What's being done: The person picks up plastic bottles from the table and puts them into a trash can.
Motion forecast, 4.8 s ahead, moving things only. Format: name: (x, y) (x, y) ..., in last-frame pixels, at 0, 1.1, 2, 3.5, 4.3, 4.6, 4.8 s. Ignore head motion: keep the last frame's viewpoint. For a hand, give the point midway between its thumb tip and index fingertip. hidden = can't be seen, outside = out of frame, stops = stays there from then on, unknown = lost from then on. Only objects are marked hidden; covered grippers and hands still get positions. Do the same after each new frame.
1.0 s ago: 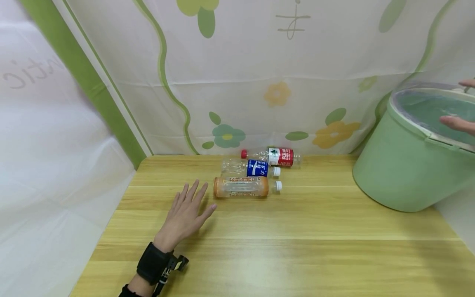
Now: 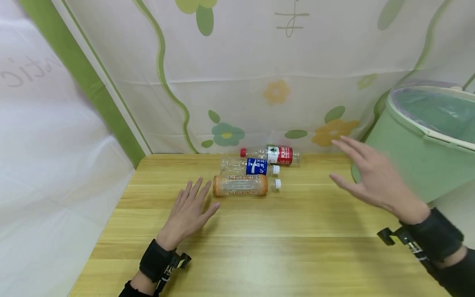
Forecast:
orange-label plastic bottle: (245, 186) (245, 186) (246, 184) (288, 196) (302, 209) stops
left hand: (214, 195) (226, 185) (231, 186) (267, 195) (286, 207) stops
right hand: (334, 161) (303, 205) (304, 206) (307, 199) (308, 211) stops

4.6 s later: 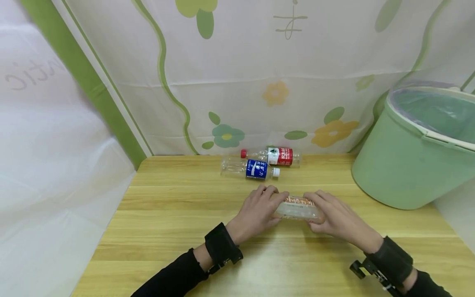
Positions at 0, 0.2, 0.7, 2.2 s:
left hand: (287, 208) (285, 208) (263, 188) (213, 194)

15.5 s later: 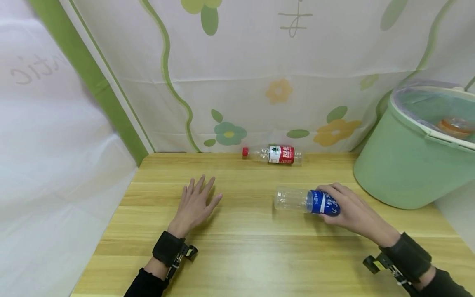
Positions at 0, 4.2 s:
right hand: (321, 205) (423, 104)

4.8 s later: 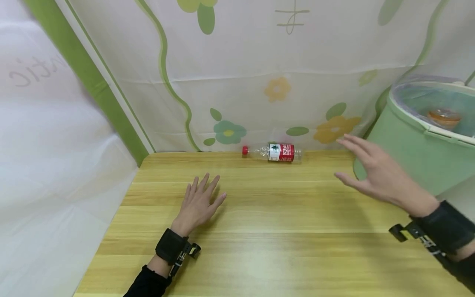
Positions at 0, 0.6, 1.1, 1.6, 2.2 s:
right hand: (340, 159) (318, 196) (317, 197) (314, 200) (315, 201)

